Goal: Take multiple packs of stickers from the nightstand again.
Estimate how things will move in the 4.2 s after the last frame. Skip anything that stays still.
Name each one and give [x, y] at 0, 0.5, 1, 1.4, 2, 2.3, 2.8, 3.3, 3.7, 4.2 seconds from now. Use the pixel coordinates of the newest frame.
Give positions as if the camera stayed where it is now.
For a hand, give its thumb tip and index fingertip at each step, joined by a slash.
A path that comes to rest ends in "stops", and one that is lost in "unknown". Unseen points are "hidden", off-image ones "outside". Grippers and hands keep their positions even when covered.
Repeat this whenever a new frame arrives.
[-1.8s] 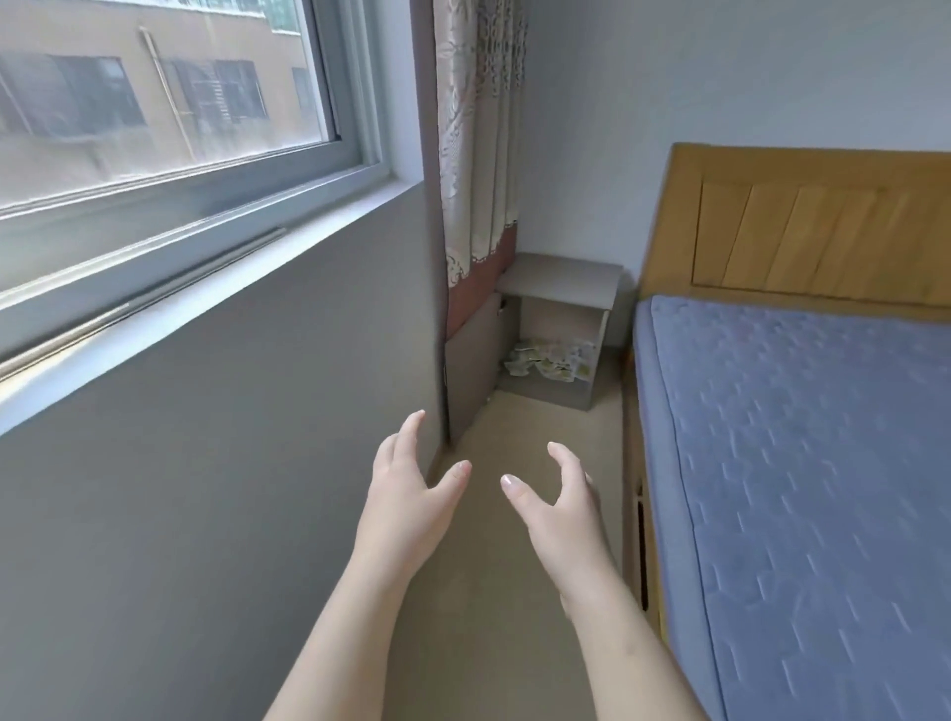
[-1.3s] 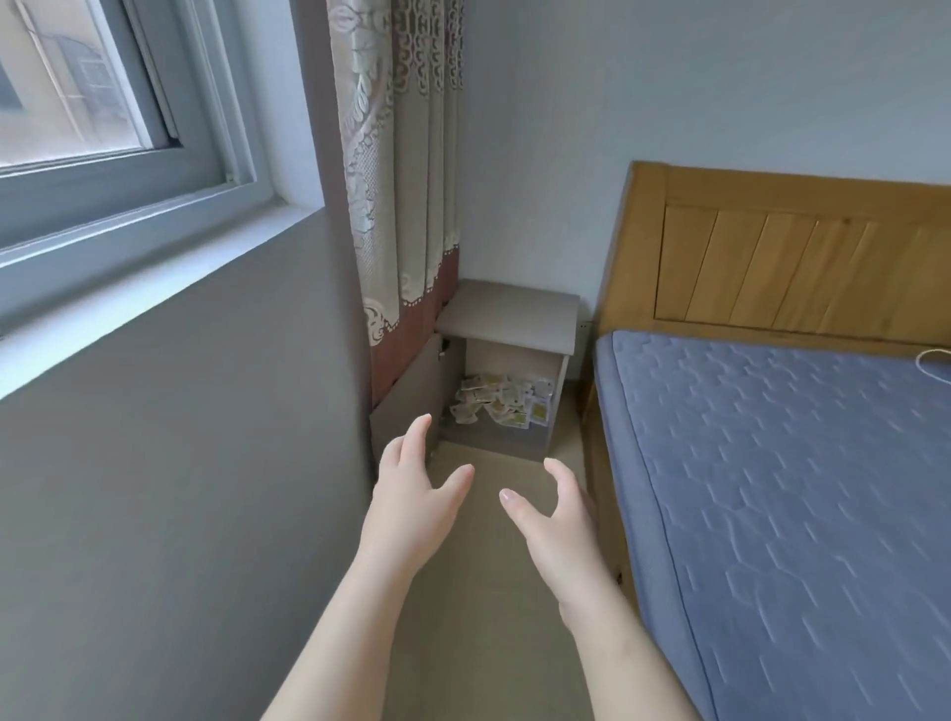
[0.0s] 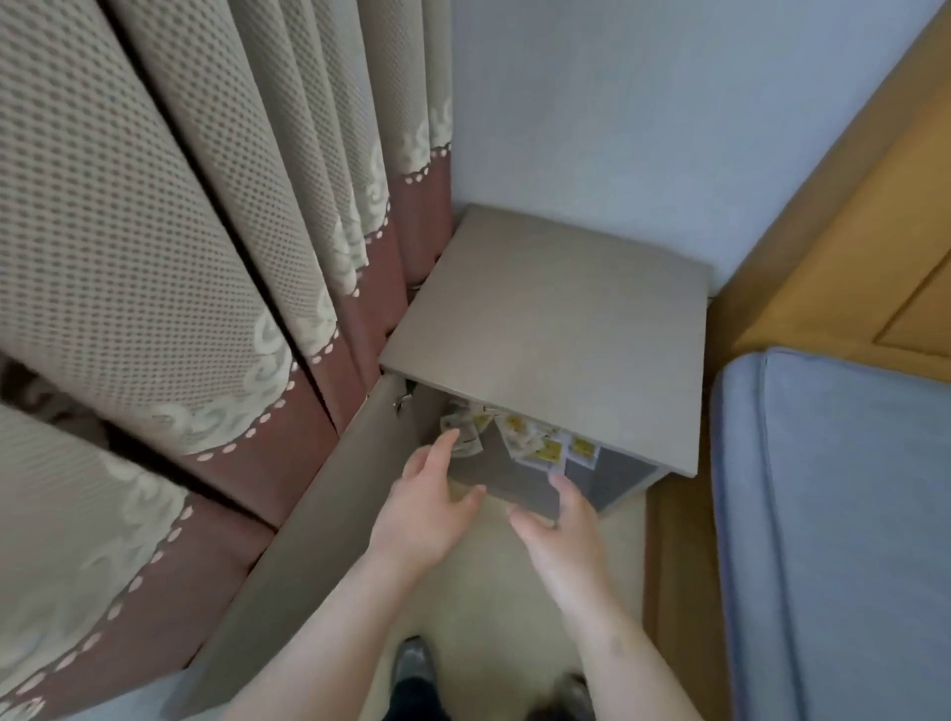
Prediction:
bunch of yellow and white sticker packs: [498, 439] [498, 439] [497, 442] [493, 434] [505, 459] [507, 474] [512, 475] [513, 474] [510, 477] [502, 474]
left hand: [480, 475]/[455, 415] [483, 467]/[466, 429] [477, 455]/[467, 425] [483, 458]/[474, 433] [491, 483]/[480, 448] [467, 486]/[479, 476] [487, 473]/[499, 460] [492, 511]/[505, 475] [481, 493]/[494, 482] [492, 503]/[495, 466]
right hand: [509, 496]/[547, 459] [501, 482]/[515, 457] [505, 466]/[518, 443] [511, 424]/[533, 396] [495, 491]/[498, 455] [507, 509]/[500, 470] [507, 484]/[529, 446] [510, 498]/[524, 450] [509, 511]/[522, 473] [504, 492]/[513, 456]

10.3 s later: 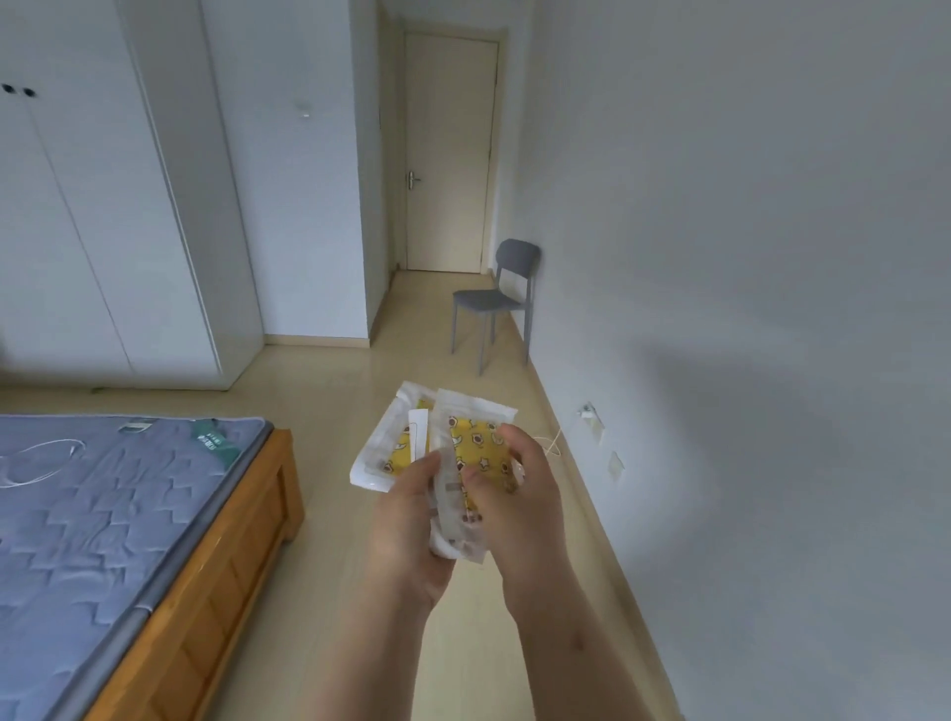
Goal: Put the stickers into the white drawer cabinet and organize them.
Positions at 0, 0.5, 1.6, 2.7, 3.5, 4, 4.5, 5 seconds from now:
bunch of yellow and white sticker packs: [443, 453] [389, 292] [312, 227] [139, 214] outside outside outside outside
left hand: [445, 451]/[473, 446] [382, 278]/[386, 276] [302, 231]/[306, 222] [127, 215]/[114, 207] outside outside outside outside
right hand: [450, 463]/[475, 414] [394, 308]/[409, 296] [313, 230]/[315, 230] [144, 214]/[142, 216] outside outside outside outside

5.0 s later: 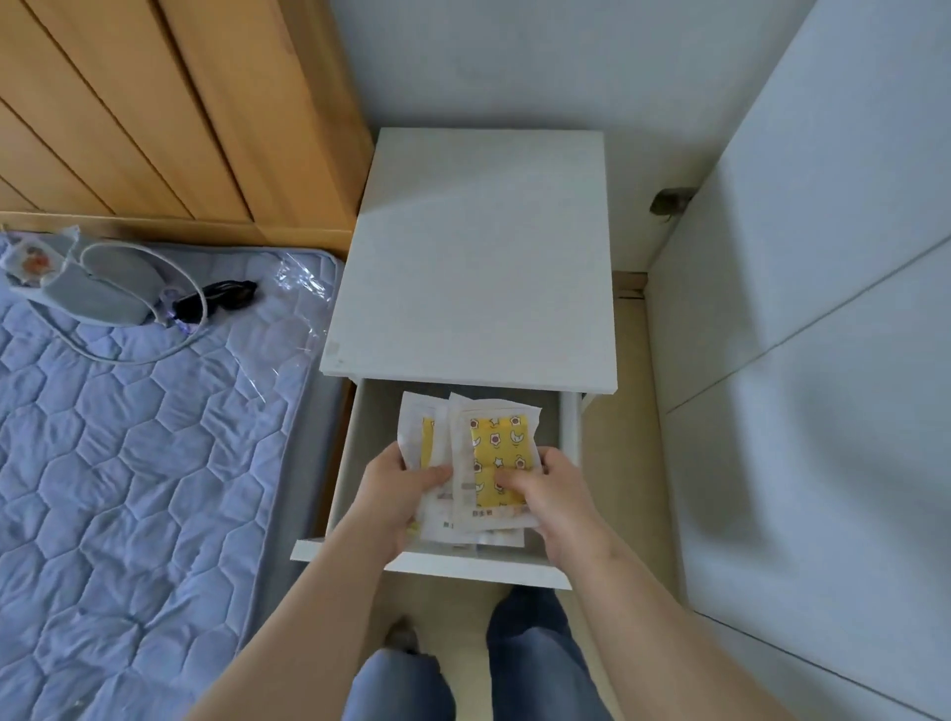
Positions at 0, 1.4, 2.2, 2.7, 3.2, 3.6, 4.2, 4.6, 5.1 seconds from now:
bunch of yellow and white sticker packs: [470, 465] [456, 501] [464, 506] [462, 504] [443, 507] [435, 505] [443, 505] [447, 500] [452, 510]
left hand: [453, 466]/[445, 446] [453, 505]/[449, 507] [469, 495]/[476, 468] [493, 509]/[490, 459] [457, 504]/[459, 465] [449, 508]/[444, 462] [464, 516]/[467, 464] [474, 500]/[472, 463] [459, 451]/[439, 400]
right hand: [495, 472]/[505, 452] [510, 502]/[529, 478] [513, 504]/[524, 487] [513, 506]/[536, 476] [473, 505]/[493, 487] [457, 500]/[481, 474] [484, 492]/[493, 474] [491, 498]/[506, 473] [484, 447]/[501, 411]

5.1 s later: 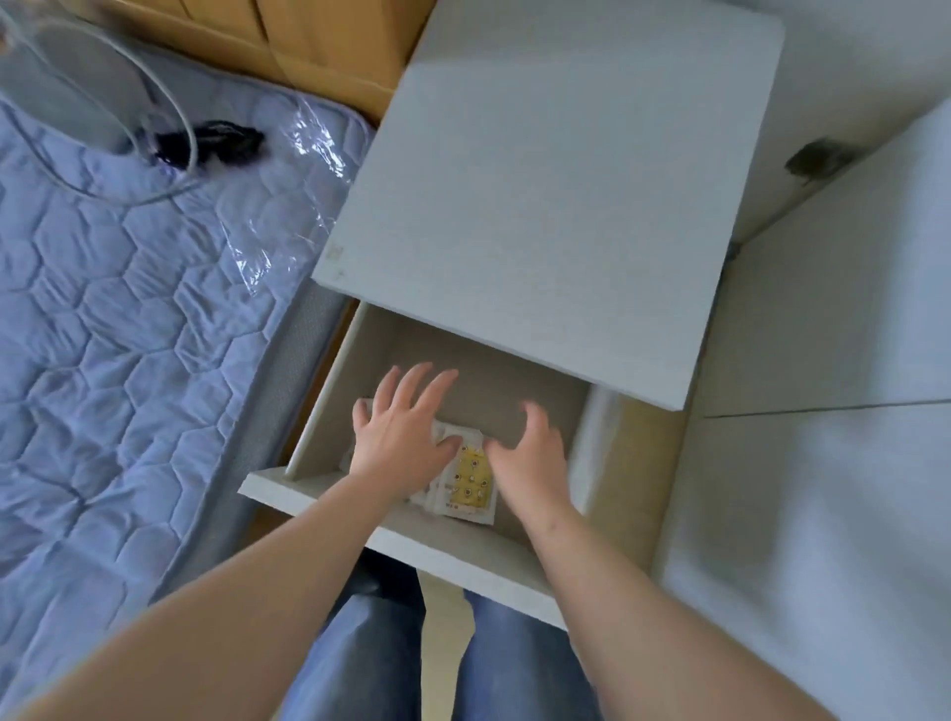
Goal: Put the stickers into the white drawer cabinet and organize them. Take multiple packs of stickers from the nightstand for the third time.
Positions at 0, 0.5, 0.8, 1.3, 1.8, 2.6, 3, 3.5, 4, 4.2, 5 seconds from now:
left hand: [460, 426]/[451, 357] outside unknown
right hand: [491, 432]/[524, 389] outside unknown

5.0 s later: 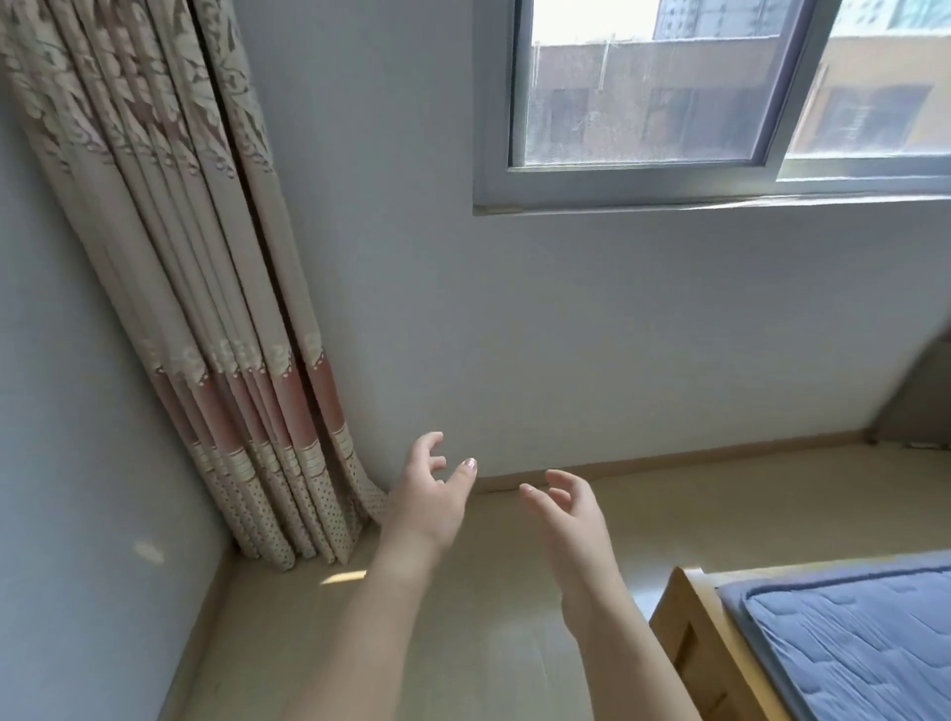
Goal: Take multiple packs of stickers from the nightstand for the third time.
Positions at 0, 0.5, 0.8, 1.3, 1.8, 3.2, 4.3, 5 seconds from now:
left hand: [468, 451]/[443, 422] [627, 321]/[614, 311] [683, 289]/[672, 283] [781, 266]/[779, 262] [922, 264]/[918, 261] outside outside outside
right hand: [522, 484]/[540, 466] [656, 335]/[666, 335] [708, 302]/[718, 305] [795, 281]/[809, 287] [949, 283]/outside outside outside outside

